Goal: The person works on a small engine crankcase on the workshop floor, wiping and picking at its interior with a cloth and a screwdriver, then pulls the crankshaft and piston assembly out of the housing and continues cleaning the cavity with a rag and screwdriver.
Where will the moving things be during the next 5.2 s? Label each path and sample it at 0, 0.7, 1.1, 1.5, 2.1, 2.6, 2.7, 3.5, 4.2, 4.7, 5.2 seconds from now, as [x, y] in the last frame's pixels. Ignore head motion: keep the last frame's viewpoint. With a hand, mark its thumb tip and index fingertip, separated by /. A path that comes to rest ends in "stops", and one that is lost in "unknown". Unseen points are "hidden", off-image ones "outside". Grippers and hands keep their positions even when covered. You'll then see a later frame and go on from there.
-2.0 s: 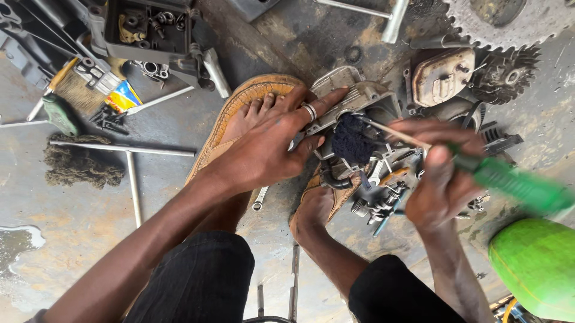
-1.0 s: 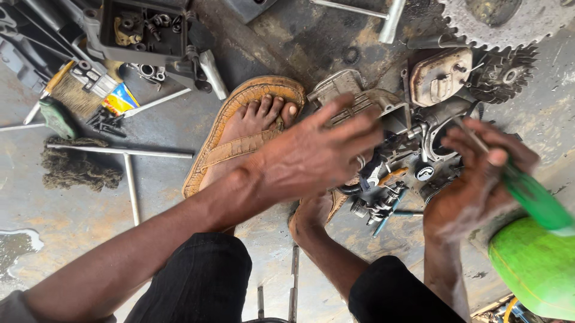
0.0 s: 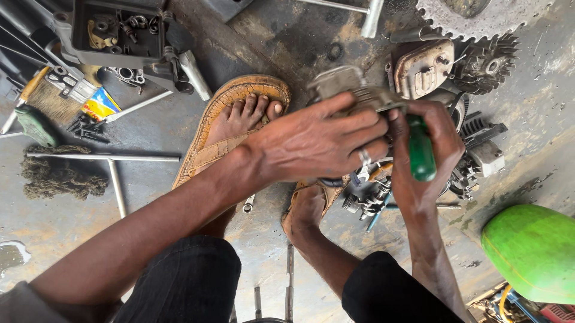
green-handled screwdriver: [417, 139] [418, 139] [401, 149] [410, 152] [425, 158] [436, 217] [386, 204] [328, 194] [316, 190] stops
dark blue rag: [361, 172] [373, 156] [360, 135] [372, 134] [164, 120] [182, 128] [181, 128] [172, 131] stops
aluminium engine crankcase: [355, 112] [361, 110] [350, 109] [350, 110] [349, 111] [351, 110] [351, 110] [355, 115] [343, 108] stops
dark plastic housing holding small parts: [119, 34] [119, 34] [119, 34] [119, 34] [119, 34] [119, 34] [123, 18] [138, 22] stops
left hand: [348, 146]/[382, 134] [355, 147]/[385, 131] [330, 171]/[357, 159] [311, 106]/[337, 75] [188, 124]/[176, 89] [197, 137]/[181, 97] [215, 135]/[200, 86] [311, 150]/[375, 100] [314, 167]/[343, 92] [303, 166]/[336, 90] [308, 168]/[341, 94]
right hand: [395, 109]/[399, 107] [407, 109]/[406, 89] [395, 119]/[392, 99] [389, 112]/[398, 82] [398, 125]/[416, 97] [438, 197]/[422, 203] [411, 196]/[392, 196] [331, 174]/[330, 190] [329, 146]/[338, 145] [389, 144]/[394, 140] [425, 164]/[435, 157]

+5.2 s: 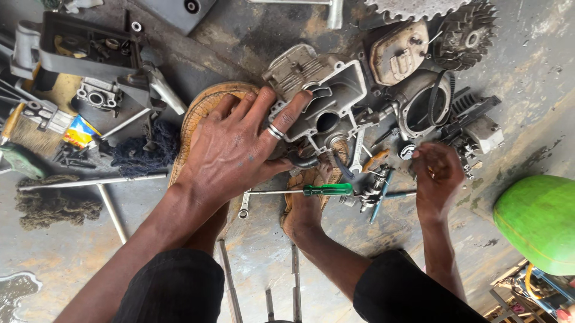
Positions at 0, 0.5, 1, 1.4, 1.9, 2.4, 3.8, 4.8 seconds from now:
crankshaft and piston assembly: [368, 190] [368, 190] [373, 191] [365, 191] [415, 190] [387, 155] [346, 136] [343, 132]
left hand: [286, 171]/[302, 91] [290, 170]/[296, 97] [289, 166]/[299, 94] [288, 164]/[297, 94] [289, 173]/[300, 96] [308, 174]/[339, 110] [315, 136]/[312, 57] [327, 125]/[295, 42]
right hand: [413, 150]/[422, 141] [364, 200]/[386, 171] [352, 188]/[381, 173] [348, 190]/[362, 176] [397, 206]/[403, 186] [374, 172]/[385, 144] [345, 138]/[354, 123] [340, 137]/[353, 125]

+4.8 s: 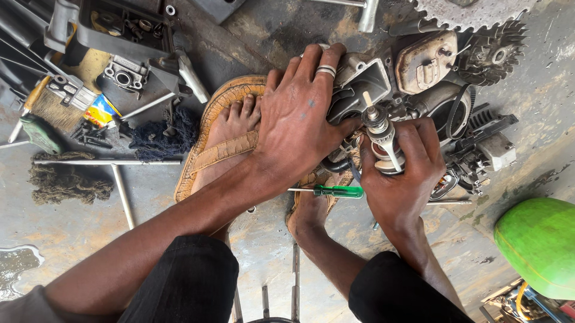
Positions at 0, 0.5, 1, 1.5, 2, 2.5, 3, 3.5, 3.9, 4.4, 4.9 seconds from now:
crankshaft and piston assembly: [381, 136] [383, 133] [378, 138] [378, 140] [371, 145] [401, 144] [386, 138] [390, 137] [384, 137] [386, 134] [373, 139]
left hand: [355, 128]/[336, 42] [351, 128]/[336, 43] [347, 122]/[336, 47] [354, 126]/[341, 40] [355, 125]/[335, 45] [365, 127]/[342, 43] [340, 142]/[341, 39] [341, 146]/[338, 42] [344, 147]/[337, 44] [347, 141]/[333, 46] [343, 138]/[332, 45]
right hand: [366, 141]/[383, 130] [367, 137]/[381, 129] [364, 136]/[379, 135] [365, 136]/[381, 135] [378, 146]/[379, 138] [371, 141]/[392, 132] [365, 137]/[388, 129] [364, 132]/[391, 127] [368, 135]/[392, 131] [367, 134]/[394, 127] [367, 140]/[384, 123]

